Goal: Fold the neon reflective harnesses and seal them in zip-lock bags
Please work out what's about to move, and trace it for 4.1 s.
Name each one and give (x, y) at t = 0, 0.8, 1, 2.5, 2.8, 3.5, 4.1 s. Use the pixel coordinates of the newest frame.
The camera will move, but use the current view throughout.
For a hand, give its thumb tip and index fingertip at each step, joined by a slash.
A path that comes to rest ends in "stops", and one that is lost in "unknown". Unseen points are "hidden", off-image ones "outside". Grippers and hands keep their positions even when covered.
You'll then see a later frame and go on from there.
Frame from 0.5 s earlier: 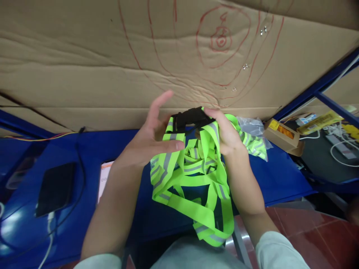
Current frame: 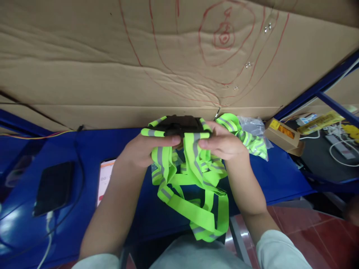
neon reflective harness with black buckle: (188, 168) (190, 162) (190, 162) (194, 162) (191, 165) (191, 164) (196, 161)
right hand: (198, 144)/(181, 133) (197, 119)/(185, 127) (202, 120)/(185, 127) (191, 129)/(185, 118) (198, 136)/(193, 118) (196, 133)/(192, 116) (207, 118)/(210, 109)

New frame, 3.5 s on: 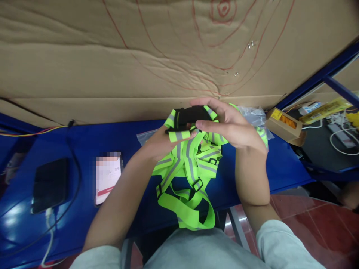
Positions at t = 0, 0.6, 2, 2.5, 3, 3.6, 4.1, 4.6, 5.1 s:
neon reflective harness with black buckle: (188, 158) (193, 155) (194, 154) (192, 154) (188, 148) (189, 146) (188, 143) (185, 136) (184, 133)
right hand: (193, 124)/(188, 106) (205, 106)/(207, 97) (201, 111)/(203, 105) (205, 118)/(194, 111) (209, 125)/(200, 96) (211, 118)/(185, 103) (196, 123)/(194, 110) (195, 116)/(183, 105) (193, 123)/(184, 109)

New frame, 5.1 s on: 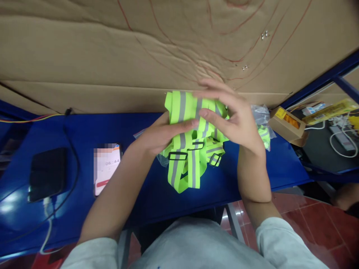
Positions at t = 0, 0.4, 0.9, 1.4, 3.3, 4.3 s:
neon reflective harness with black buckle: (190, 127) (200, 120) (206, 112) (216, 108) (178, 124) (198, 112)
left hand: (201, 123)/(201, 111) (186, 107)/(206, 115) (202, 145)/(204, 127) (206, 138)/(207, 132) (189, 113)/(190, 100) (204, 127)/(210, 122)
right hand: (200, 116)/(192, 101) (208, 101)/(209, 92) (218, 99)/(220, 92) (229, 97)/(231, 84) (196, 121)/(175, 109) (197, 111)/(202, 82)

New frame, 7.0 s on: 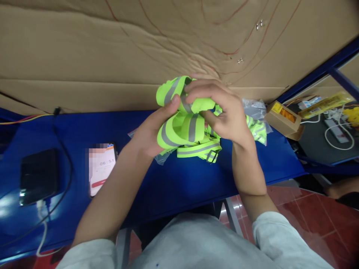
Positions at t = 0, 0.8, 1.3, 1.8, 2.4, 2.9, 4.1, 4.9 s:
neon reflective harness with black buckle: (182, 112) (184, 102) (166, 99) (176, 110) (223, 139) (254, 171) (240, 166) (213, 168)
clear zip-lock bag: (254, 109) (254, 109) (254, 109) (254, 109) (254, 109) (254, 109) (245, 90) (166, 163)
zip-lock bag with flat-folded neon harness: (162, 154) (162, 154) (162, 154) (162, 154) (156, 149) (158, 130) stops
left hand: (181, 87)/(199, 91) (178, 108)/(184, 96) (163, 94)/(161, 93) unknown
right hand: (207, 112)/(183, 104) (188, 105)/(183, 85) (169, 119)/(168, 85) (173, 123)/(173, 92) (221, 143)/(223, 129) (253, 171)/(255, 161) (239, 168)/(243, 159) (211, 170)/(213, 158)

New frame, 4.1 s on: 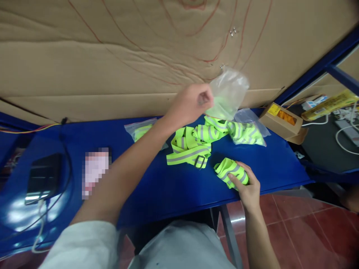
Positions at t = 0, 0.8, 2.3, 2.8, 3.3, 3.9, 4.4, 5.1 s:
neon reflective harness with black buckle: (231, 173) (197, 175) (184, 194) (186, 196) (185, 193) (179, 199) (166, 204) (131, 202)
clear zip-lock bag: (227, 94) (150, 168) (137, 211) (146, 204) (144, 204) (138, 211) (138, 209) (133, 202)
left hand: (211, 107)/(211, 107) (181, 184)/(180, 176) (184, 209)/(178, 175) (188, 203)/(186, 170) (191, 198)/(184, 176) (188, 209)/(184, 174) (185, 207)/(186, 176) (177, 208)/(184, 179)
right hand: (230, 175)/(235, 165) (195, 176)/(198, 164) (186, 188)/(183, 182) (182, 188)/(183, 187) (182, 185)/(179, 186) (179, 191)/(175, 188) (175, 197)/(174, 196) (166, 214)/(162, 210)

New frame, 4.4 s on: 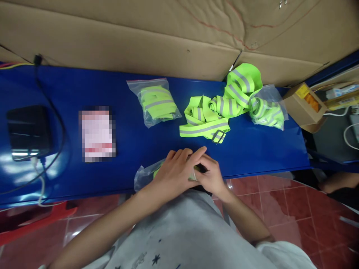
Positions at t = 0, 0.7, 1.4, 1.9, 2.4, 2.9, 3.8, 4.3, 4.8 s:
neon reflective harness with black buckle: (179, 173) (147, 168) (170, 149) (171, 142) (171, 143) (174, 147) (180, 153) (180, 157) (182, 158)
clear zip-lock bag: (151, 175) (148, 168) (172, 143) (173, 136) (172, 137) (175, 140) (181, 146) (180, 152) (181, 154)
left hand: (196, 177)/(203, 149) (194, 178)/(205, 151) (173, 128)/(161, 125) (166, 113)/(175, 118) (159, 112)/(171, 115) (165, 114)/(178, 118) (173, 124)/(183, 128) (178, 130)/(179, 131) (179, 131)/(183, 135)
right hand: (190, 168)/(189, 167) (186, 183)/(180, 179) (198, 129)/(198, 130) (198, 129)/(203, 127) (194, 127)/(195, 123) (194, 130)/(196, 133) (190, 134)/(192, 135) (186, 137)/(189, 136) (182, 138)/(191, 138)

